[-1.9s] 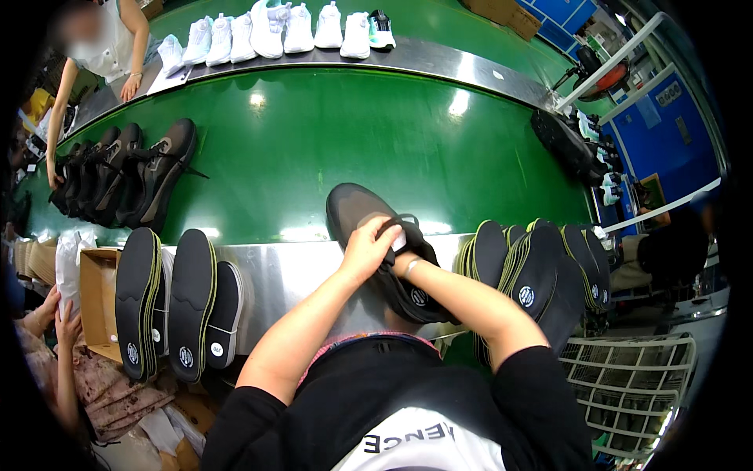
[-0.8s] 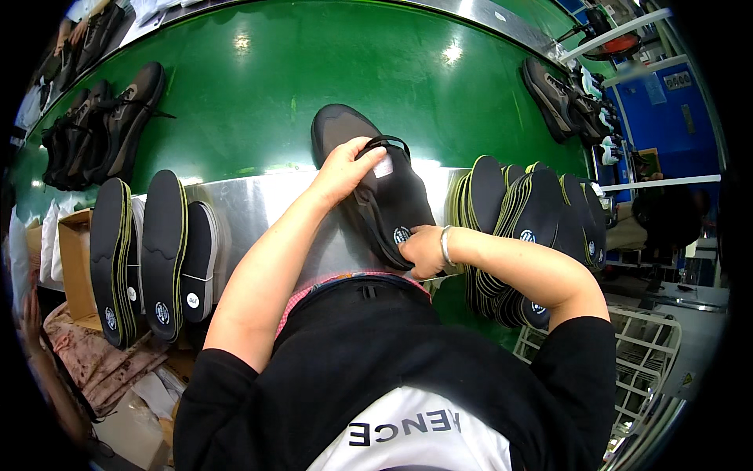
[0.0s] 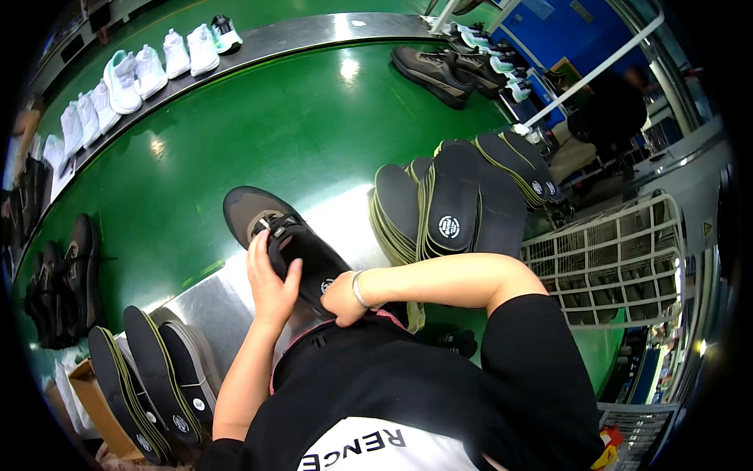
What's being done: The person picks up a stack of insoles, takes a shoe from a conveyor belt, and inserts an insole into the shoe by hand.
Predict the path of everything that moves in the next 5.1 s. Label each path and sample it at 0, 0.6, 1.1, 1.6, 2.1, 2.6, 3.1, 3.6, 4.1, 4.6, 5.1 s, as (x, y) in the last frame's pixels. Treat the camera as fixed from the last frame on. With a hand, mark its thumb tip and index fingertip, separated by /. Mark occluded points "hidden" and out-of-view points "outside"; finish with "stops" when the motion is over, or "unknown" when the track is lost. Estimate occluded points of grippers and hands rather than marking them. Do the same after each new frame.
black and brown sneaker: (288, 245) (290, 248) (122, 223) (101, 238) stops
black and brown sneaker: (431, 75) (431, 75) (431, 75) (431, 75) (431, 75) (431, 75) (431, 75) (422, 75) (420, 74) (361, 118) (271, 252)
black insole with green underside: (315, 273) (272, 307) (88, 250) (63, 312) hidden hidden hidden hidden hidden hidden hidden
left hand: (297, 263)/(265, 231) (304, 282)/(269, 263) (117, 227)/(100, 225) (280, 293)/(262, 275) (277, 306)/(266, 290) (266, 306)/(256, 290) (271, 287)/(259, 270) (277, 301)/(263, 280) (279, 297)/(265, 279) (278, 285)/(266, 268) (297, 259)/(252, 228)
right hand: (342, 322)/(345, 308) (356, 294)/(347, 261) (385, 271)/(370, 249) (379, 449)/(313, 449) outside (390, 212)/(376, 200) (419, 113)/(423, 107) (443, 107)/(460, 83) (445, 106)/(448, 93) (353, 121)/(365, 123) (300, 294)/(306, 285)

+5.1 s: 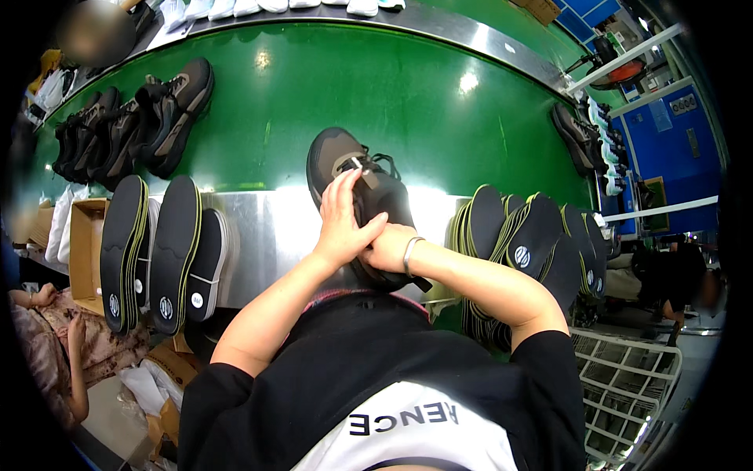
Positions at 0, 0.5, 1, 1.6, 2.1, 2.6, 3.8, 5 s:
black and brown sneaker: (362, 200) (363, 203) (361, 207) (362, 206) (363, 208) (340, 193) (351, 207) (341, 205)
black insole with green underside: (535, 233) (535, 233) (535, 233) (535, 233) (536, 239) (394, 190) (377, 232) (366, 219)
left hand: (381, 220)/(356, 170) (368, 223)/(366, 183) (361, 171)/(361, 153) (358, 172)/(358, 154) (356, 193)/(346, 165) (380, 190)/(408, 190) (360, 169)/(357, 160) (349, 170)/(345, 164)
right hand: (363, 252)/(369, 248) (394, 206)/(410, 186) (377, 166)/(373, 176) (371, 170)/(376, 177) (507, 272)/(519, 266) (440, 308)/(439, 288) (414, 273)/(421, 272) (384, 252)/(387, 249)

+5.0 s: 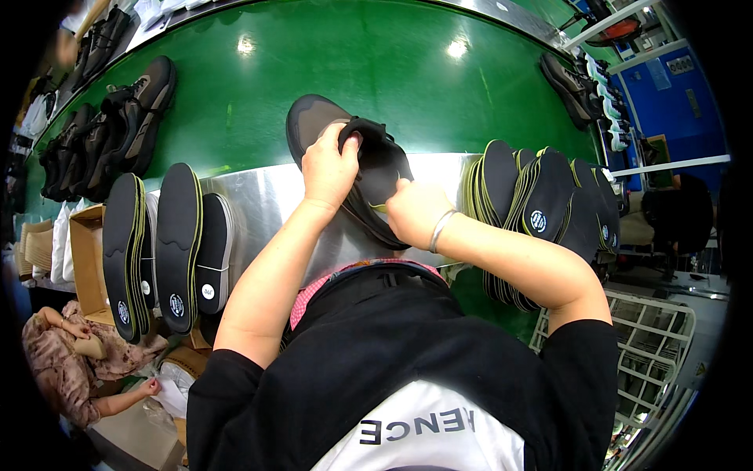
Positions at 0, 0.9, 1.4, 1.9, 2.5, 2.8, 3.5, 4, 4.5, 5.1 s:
black and brown sneaker: (351, 171) (362, 176) (365, 174) (356, 171) (358, 162) (365, 156) (359, 171) (347, 170) (342, 166) (271, 73)
black insole with green underside: (379, 183) (378, 183) (379, 185) (368, 188) hidden hidden (386, 192) (362, 190) (352, 178) (277, 63)
left hand: (355, 133)/(351, 127) (362, 139)/(357, 133) (364, 143)/(361, 133) (353, 144)/(351, 140) (385, 182)/(373, 153) (386, 182)/(376, 150) (370, 180)/(369, 151) (353, 180)/(348, 149) (332, 162)/(332, 135) outside
right hand: (401, 216)/(404, 213) (385, 224)/(396, 216) (397, 229)/(394, 224) (385, 246)/(383, 238) (349, 189)/(343, 180) (356, 183)/(350, 174) (389, 256)/(392, 242) (377, 256)/(375, 243) (358, 246)/(351, 225) (385, 254)/(381, 234)

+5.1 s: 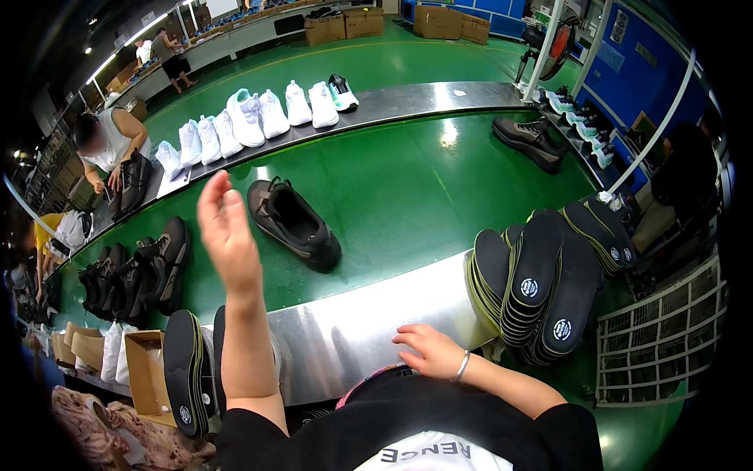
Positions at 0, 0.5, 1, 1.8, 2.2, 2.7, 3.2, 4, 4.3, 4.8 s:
black and brown sneaker: (529, 142) (529, 142) (529, 142) (529, 142) (519, 137) (517, 141) (476, 165) (380, 290) (387, 293) (389, 297)

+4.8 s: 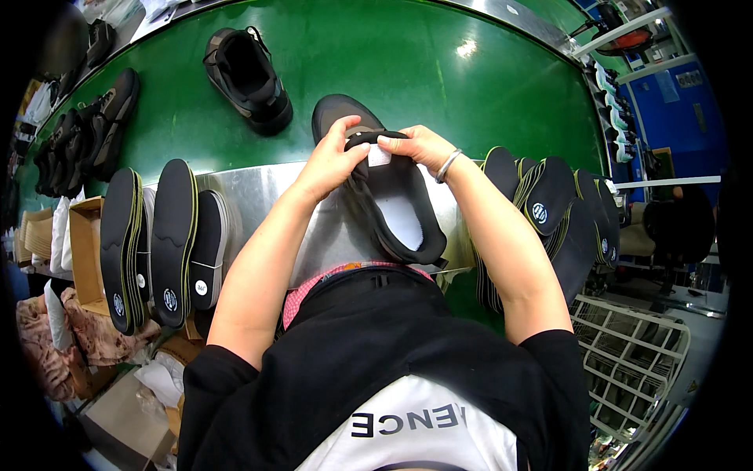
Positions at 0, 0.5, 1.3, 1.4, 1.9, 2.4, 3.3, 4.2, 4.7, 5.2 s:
black and brown sneaker: (379, 183) (377, 181) (386, 184) (387, 184) (411, 201) (411, 201) (385, 180) (379, 177) stops
black insole with green underside: (574, 247) (574, 247) (557, 270) (557, 269) (563, 201) (415, 171) (484, 280) (414, 204) (408, 187) (407, 185)
left hand: (369, 147)/(360, 122) (368, 148)/(359, 122) (364, 149)/(370, 131) (366, 148)/(372, 133) (448, 179)/(445, 134) (434, 180)/(412, 135) (410, 167)/(405, 148) (391, 140)/(388, 138) stops
right hand: (377, 143)/(382, 154) (375, 143)/(379, 154) (560, 233)/(585, 228) (549, 240)/(577, 236) (563, 250)/(579, 214) (436, 236)/(447, 219) (452, 257)/(459, 266) (430, 239)/(438, 237) (402, 218)/(408, 214) (409, 220)/(411, 219)

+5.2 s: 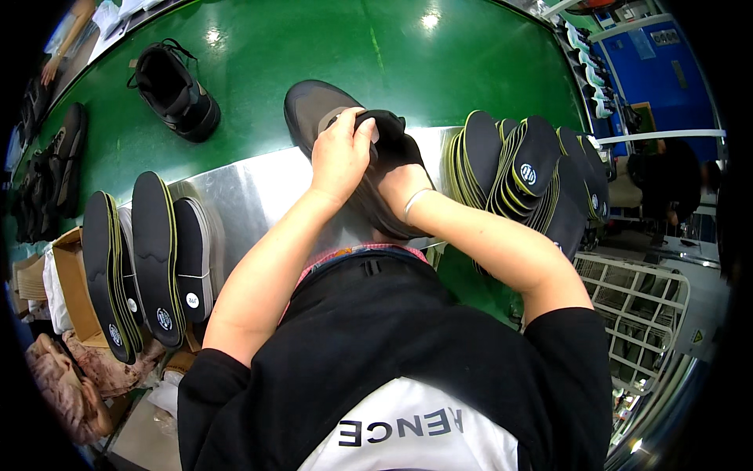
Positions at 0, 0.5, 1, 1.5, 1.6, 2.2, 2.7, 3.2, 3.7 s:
black and brown sneaker: (358, 158) (360, 160) (359, 159) (357, 154) (352, 152) (358, 166) (362, 166) (364, 164) (304, 118)
black insole with green underside: (388, 160) (391, 184) (390, 182) (392, 171) (397, 173) (379, 196) (382, 196) (384, 196) (297, 140)
left hand: (370, 119)/(366, 113) (367, 117)/(362, 110) (365, 116)/(366, 115) (377, 125)/(369, 115) (390, 146)/(373, 116) (345, 141)/(355, 105) (357, 140)/(349, 105) (356, 142)/(350, 108) (260, 57)/(259, 43)
right hand: (395, 196)/(397, 194) (422, 239)/(415, 224) (416, 242)/(417, 226) (399, 235)/(388, 189) (394, 234)/(385, 190) (379, 147)/(392, 117) (369, 130)/(367, 128) (368, 132)/(365, 129) (406, 230)/(416, 200)

